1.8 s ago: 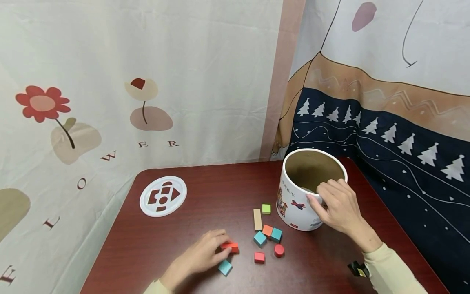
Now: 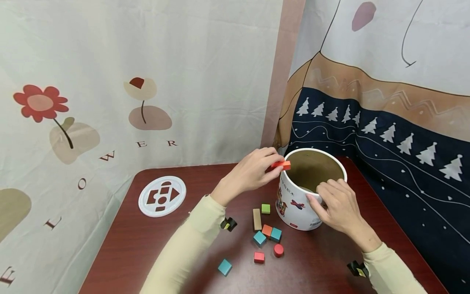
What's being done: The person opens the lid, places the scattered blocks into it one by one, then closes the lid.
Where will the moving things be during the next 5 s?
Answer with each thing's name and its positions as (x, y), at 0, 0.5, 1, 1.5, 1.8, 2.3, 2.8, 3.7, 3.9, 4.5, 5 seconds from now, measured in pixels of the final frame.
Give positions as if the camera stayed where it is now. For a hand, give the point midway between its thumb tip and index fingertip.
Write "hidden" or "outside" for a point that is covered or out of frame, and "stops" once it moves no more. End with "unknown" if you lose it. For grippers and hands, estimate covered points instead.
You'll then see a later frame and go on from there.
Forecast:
red-orange rectangular block: (281, 165) (301, 163) (309, 167) hidden hidden hidden hidden hidden hidden hidden hidden
left hand: (277, 167) (297, 163) (305, 167) (306, 164) (305, 162) (294, 165) (267, 173) (230, 205) (224, 222) (223, 246) (225, 264)

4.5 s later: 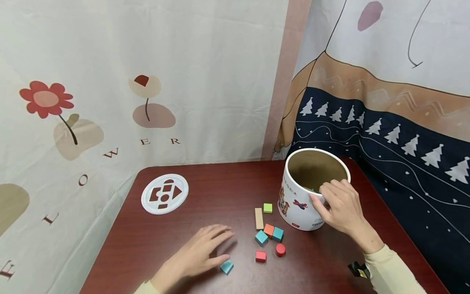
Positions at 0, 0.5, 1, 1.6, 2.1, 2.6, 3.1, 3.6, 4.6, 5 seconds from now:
teal square block: (227, 266) (227, 266) (226, 266) (225, 267) (226, 266) (233, 253) (249, 225) (269, 199) (303, 165) (308, 165)
left hand: (225, 245) (227, 263) (223, 270) (221, 272) (222, 272) (230, 256) (246, 227) (266, 201) (300, 168) (305, 167)

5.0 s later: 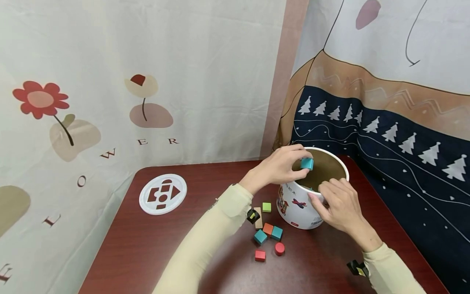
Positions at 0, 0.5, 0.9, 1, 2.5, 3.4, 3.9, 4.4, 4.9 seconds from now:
left hand: (304, 166) (307, 164) (310, 165) (309, 165) (254, 209) (258, 254) (259, 261) (257, 261) (258, 251)

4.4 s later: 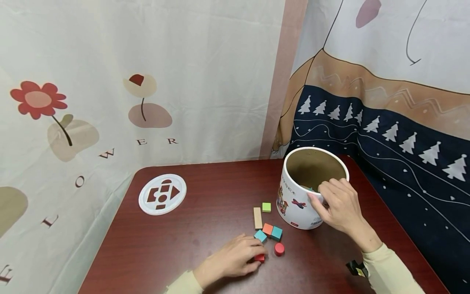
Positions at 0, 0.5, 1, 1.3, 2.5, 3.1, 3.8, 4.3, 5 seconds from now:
small red block: (259, 256) (259, 248) (262, 220) (269, 201) (306, 162) (311, 162) hidden hidden hidden
left hand: (256, 261) (257, 251) (260, 223) (266, 203) (305, 164) (310, 163) (313, 163) (303, 164) (273, 180)

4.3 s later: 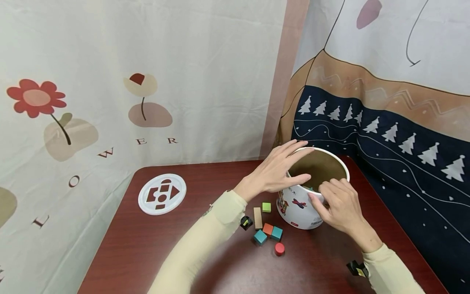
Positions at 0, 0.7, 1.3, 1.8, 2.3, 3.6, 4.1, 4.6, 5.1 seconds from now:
teal cube block: (260, 237) (260, 237) (260, 237) (260, 237) (261, 236) (252, 222) (259, 199) (275, 177) (294, 165)
left hand: (304, 164) (274, 180) (260, 208) (257, 230) (256, 238) (247, 225) (254, 202) (272, 179) (290, 167)

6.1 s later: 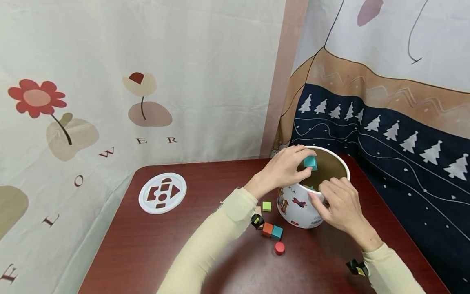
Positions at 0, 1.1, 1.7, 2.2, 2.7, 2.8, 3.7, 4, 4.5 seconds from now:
left hand: (309, 162) (310, 162) (291, 166) (267, 184) (267, 211) (267, 217) (265, 230) (264, 233) (264, 235)

